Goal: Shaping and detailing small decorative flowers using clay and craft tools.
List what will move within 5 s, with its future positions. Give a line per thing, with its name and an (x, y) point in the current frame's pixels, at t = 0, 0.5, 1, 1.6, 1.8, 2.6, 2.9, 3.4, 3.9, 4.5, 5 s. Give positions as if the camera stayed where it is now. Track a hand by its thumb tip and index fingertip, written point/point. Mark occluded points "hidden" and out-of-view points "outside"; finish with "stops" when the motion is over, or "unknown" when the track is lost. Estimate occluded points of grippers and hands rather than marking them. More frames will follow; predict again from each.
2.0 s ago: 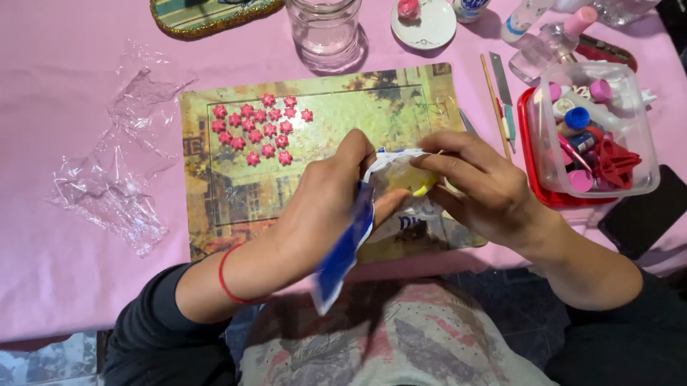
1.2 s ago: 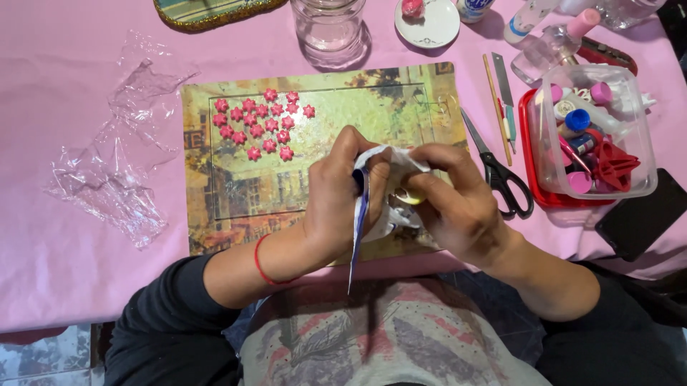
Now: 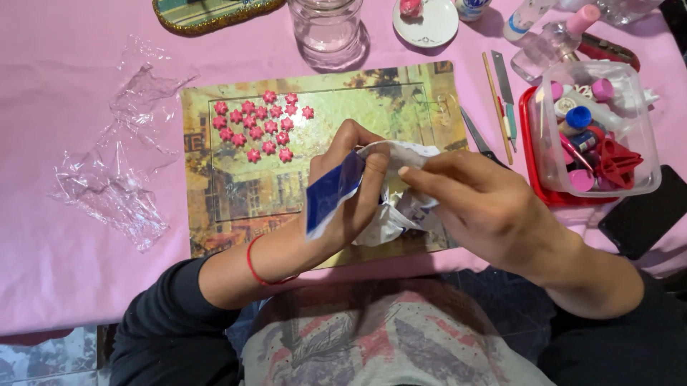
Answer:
blue and white clay pouch: (389, 195) (378, 191) (386, 193) (382, 177) (385, 82) (396, 192) (380, 189) (377, 200) (381, 191) (385, 201) (393, 206)
left hand: (382, 151)/(376, 158) (372, 142)/(366, 150) (383, 161)/(364, 152) (356, 123)/(356, 134) outside/(334, 4) (413, 135)/(401, 145) (392, 151)/(387, 152) (346, 221)/(337, 120) (341, 182)/(340, 171) (309, 177)/(334, 168) (296, 190)/(331, 160)
right hand: (425, 190)/(409, 168) (397, 190)/(390, 178) (398, 205)/(390, 183) (498, 136)/(493, 121) (469, 159)/(468, 166) (484, 162)/(498, 172) (466, 133)/(473, 127) (484, 223)/(397, 206) (508, 216)/(459, 191) (448, 136)/(444, 142) (433, 145)/(445, 152)

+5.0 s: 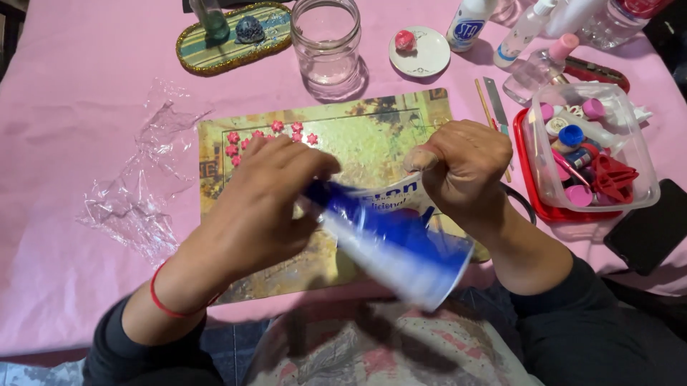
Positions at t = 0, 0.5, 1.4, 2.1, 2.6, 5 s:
blue and white clay pouch: (386, 217) (395, 208) (379, 203) (386, 209) (410, 207) hidden
left hand: (298, 205)/(329, 176) (369, 183)/(374, 182) (323, 194)/(327, 194) (372, 232)/(379, 132) (405, 207)/(412, 172) unknown
right hand: (417, 160)/(433, 167) (424, 151)/(455, 175) (423, 143)/(449, 172) (431, 138)/(430, 171) (469, 108)/(445, 155) (405, 171)/(395, 182)

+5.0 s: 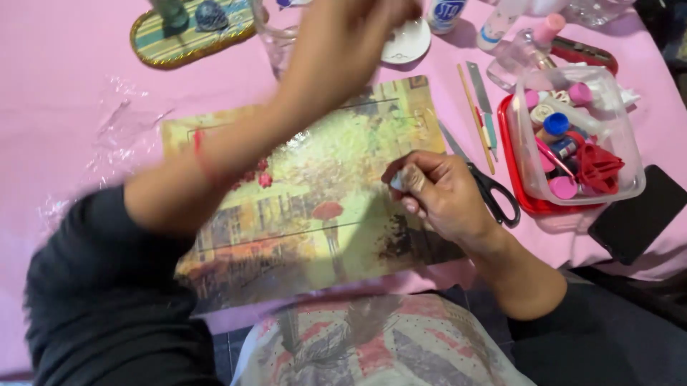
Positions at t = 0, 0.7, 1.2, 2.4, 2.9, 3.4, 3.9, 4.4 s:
small white and yellow clay lump: (398, 180) (326, 168) (333, 176) (357, 195) (347, 202) (348, 201) (345, 211) (359, 206)
right hand: (400, 169)/(390, 179) (350, 160)/(337, 181) (366, 159)/(343, 169) (370, 158)/(351, 198) (385, 144)/(353, 164) (356, 167)/(359, 200) (352, 177)/(348, 209) (352, 205)/(361, 204)

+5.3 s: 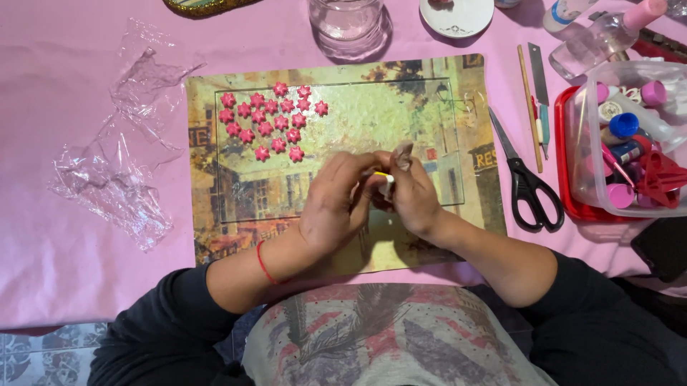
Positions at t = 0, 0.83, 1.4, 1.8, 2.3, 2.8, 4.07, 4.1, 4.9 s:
small white and yellow clay lump: (384, 181) (378, 184) (387, 174) (369, 177) (375, 172) (373, 160) (379, 167) (378, 170) (383, 192)
left hand: (381, 176)/(383, 165) (379, 174)/(382, 177) (389, 188)/(391, 164) (367, 167)/(367, 180) (384, 183)/(377, 172) (368, 151)/(379, 182) (382, 177)/(386, 149) (382, 178)/(386, 152) (402, 208)/(399, 185)
right hand: (394, 146)/(372, 186) (397, 152)/(368, 190) (398, 159)/(375, 193) (390, 150)/(376, 199) (397, 144)/(379, 192) (404, 141)/(378, 181) (390, 141)/(377, 163) (386, 143)/(378, 162) (398, 182)/(393, 186)

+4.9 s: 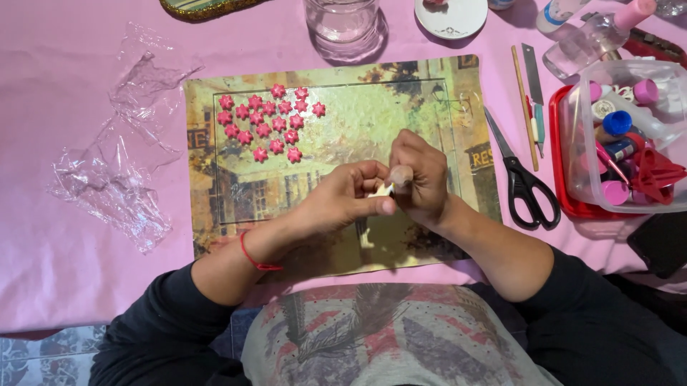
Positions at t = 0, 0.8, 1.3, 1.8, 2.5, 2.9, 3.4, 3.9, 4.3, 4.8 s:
small white and yellow clay lump: (382, 191) (391, 193) (383, 195) (371, 161) (372, 160) (361, 158) (379, 167) (371, 162) (382, 170) (371, 156)
left hand: (401, 207)/(398, 184) (384, 181)/(379, 202) (397, 198)/(397, 192) (367, 159)/(388, 173) (375, 166)/(395, 156) (372, 157)/(379, 182) (374, 159)/(395, 156) (357, 141)/(384, 161) (385, 179)/(394, 157) (359, 146)/(373, 174)
right hand: (397, 180)/(392, 184) (412, 162)/(376, 151) (432, 135)/(365, 141) (422, 138)/(372, 143) (434, 140)/(388, 134) (428, 140)/(381, 141) (431, 140)/(385, 139) (426, 143)/(381, 140) (431, 141)/(385, 139) (392, 145)/(372, 141)

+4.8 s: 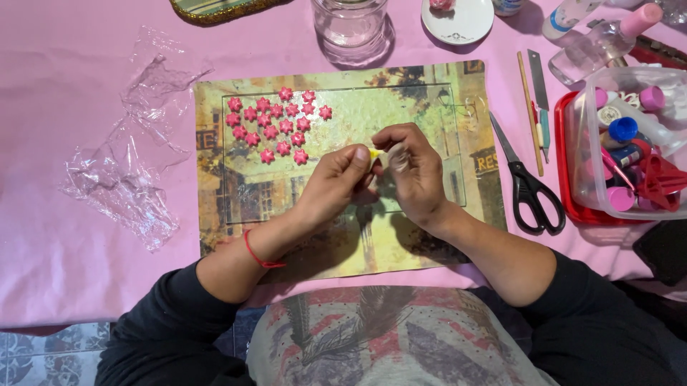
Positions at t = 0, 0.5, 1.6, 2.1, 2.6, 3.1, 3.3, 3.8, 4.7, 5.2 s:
small white and yellow clay lump: (374, 155) (380, 156) (368, 159) (374, 170) (368, 166) (360, 168) (365, 158) (376, 160) (355, 162) (373, 153)
left hand: (361, 145)/(374, 173) (378, 165)/(387, 161) (367, 145)/(377, 170) (368, 155)/(384, 159) (357, 139)/(383, 153) (361, 148)/(374, 170) (354, 141)/(375, 157) (368, 155)/(384, 160) (359, 146)/(372, 166) (377, 170)/(390, 149)
right hand: (394, 145)/(374, 141) (390, 149)/(369, 147) (380, 156)/(354, 133) (394, 148)/(349, 135) (410, 157)/(366, 125) (409, 155)/(369, 122) (409, 155)/(369, 123) (409, 155)/(368, 126) (409, 151)/(369, 127) (428, 147)/(383, 121)

